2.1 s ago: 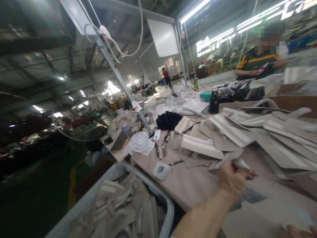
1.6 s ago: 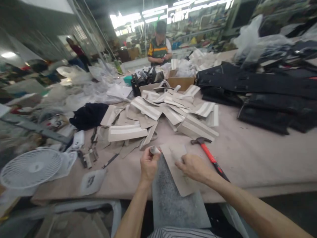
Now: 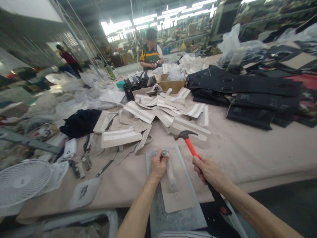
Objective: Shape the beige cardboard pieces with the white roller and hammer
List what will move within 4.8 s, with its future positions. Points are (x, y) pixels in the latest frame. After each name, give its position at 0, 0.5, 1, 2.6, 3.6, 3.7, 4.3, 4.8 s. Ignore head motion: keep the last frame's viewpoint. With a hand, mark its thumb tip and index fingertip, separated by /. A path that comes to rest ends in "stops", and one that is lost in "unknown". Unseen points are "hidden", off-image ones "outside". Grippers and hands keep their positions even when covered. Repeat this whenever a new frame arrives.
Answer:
claw hammer with red and black handle: (201, 165) (205, 127) (197, 158) (207, 163) stops
white roller tool with metal end: (164, 155) (166, 152) (165, 154) hidden (143, 159) (147, 156) (160, 152) (161, 153)
beige cardboard piece with handle: (191, 130) (191, 130) (191, 130) (191, 130) (172, 182) (174, 185) stops
right hand: (193, 156)/(195, 163) (200, 141)/(202, 148) (197, 160)/(201, 165) (129, 177)/(128, 167) (180, 186)/(170, 187) (181, 195)/(173, 197) (188, 180)/(176, 174) (204, 163)/(205, 163)

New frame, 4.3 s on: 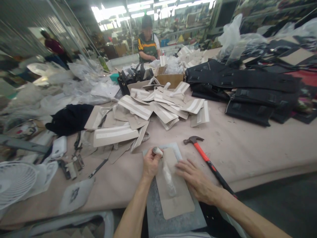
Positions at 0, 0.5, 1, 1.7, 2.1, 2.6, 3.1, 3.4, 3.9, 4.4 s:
claw hammer with red and black handle: (208, 162) (207, 164) (187, 156) (196, 154) (211, 163) (211, 163) (211, 163) (207, 162) (209, 165) (195, 153)
white roller tool with metal end: (158, 151) (159, 152) (162, 152) (162, 154) (162, 154) (145, 146) (158, 152) (158, 152) (162, 154) (162, 153)
beige cardboard piece with handle: (173, 183) (174, 185) (174, 185) (174, 185) (175, 187) (175, 169) (172, 184) stops
left hand: (161, 152)/(161, 151) (163, 154)/(163, 151) (163, 156)/(165, 153) (164, 157)/(166, 154) (165, 158)/(166, 154) (151, 147)/(148, 144) (161, 152)/(161, 150) (161, 152)/(161, 150) (163, 156)/(164, 151) (163, 156)/(165, 151)
right hand: (187, 181)/(176, 174) (204, 161)/(204, 161) (185, 155)/(188, 160) (194, 156)/(197, 160) (177, 177)/(167, 172) (170, 164)/(171, 158) (168, 168)/(170, 156) (199, 157)/(202, 153) (200, 157)/(203, 159) (189, 154)/(195, 162)

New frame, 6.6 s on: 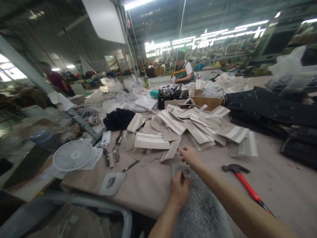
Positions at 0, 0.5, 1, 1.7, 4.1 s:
white roller tool with metal end: (186, 175) (182, 172) (178, 169) (191, 174) (182, 165)
beige cardboard piece with handle: (171, 150) (183, 169) (204, 203) (210, 220) hidden

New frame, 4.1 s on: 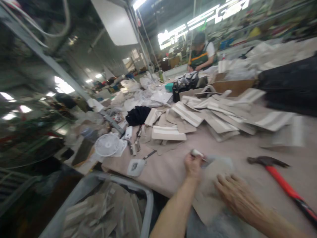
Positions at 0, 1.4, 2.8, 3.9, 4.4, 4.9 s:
claw hammer with red and black handle: (287, 188) (294, 204) (266, 183) stops
white roller tool with metal end: (197, 154) (210, 167) (212, 164) hidden hidden (200, 171)
beige cardboard piece with handle: (168, 134) (168, 134) (168, 134) (168, 134) (173, 138) (177, 143)
left hand: (206, 155)/(203, 155) (212, 170)/(213, 165) (212, 170)/(215, 166) unknown

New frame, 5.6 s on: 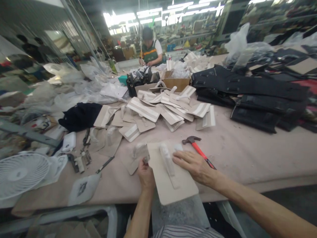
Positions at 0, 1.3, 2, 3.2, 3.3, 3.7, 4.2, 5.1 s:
claw hammer with red and black handle: (206, 159) (208, 163) (239, 121) (211, 159) (211, 159) (211, 159) (208, 157) (200, 143)
white roller tool with metal end: (146, 161) (166, 152) (168, 152) (139, 137) (139, 140) (161, 151) (163, 152) (166, 154)
beige cardboard piece with handle: (171, 172) (179, 182) (179, 182) (169, 161) (171, 163) (177, 181) stops
left hand: (154, 159)/(152, 156) (169, 155)/(170, 151) (170, 156)/(172, 154) (146, 137)/(141, 136) (145, 138)/(139, 135) (166, 152)/(164, 150) (167, 152)/(166, 150) (168, 155)/(169, 153)
right hand: (182, 168)/(173, 161) (203, 165)/(203, 164) (219, 139)/(217, 140) (182, 167)/(179, 167) (183, 165)/(180, 164) (171, 169)/(171, 167) (202, 157)/(205, 155) (200, 147)/(206, 153)

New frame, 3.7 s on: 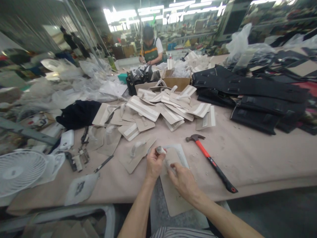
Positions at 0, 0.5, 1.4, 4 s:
claw hammer with red and black handle: (209, 159) (208, 158) (202, 143) (197, 145)
white roller tool with metal end: (161, 151) (162, 151) (166, 154) (156, 167)
beige cardboard piece with handle: (137, 153) (137, 153) (137, 153) (158, 140)
left hand: (166, 152)/(164, 149) (167, 152)/(165, 150) (168, 155)/(169, 153) (160, 163)/(159, 160)
right hand: (170, 169)/(170, 167) (202, 157)/(204, 155) (201, 148)/(207, 154) (150, 126)/(150, 123)

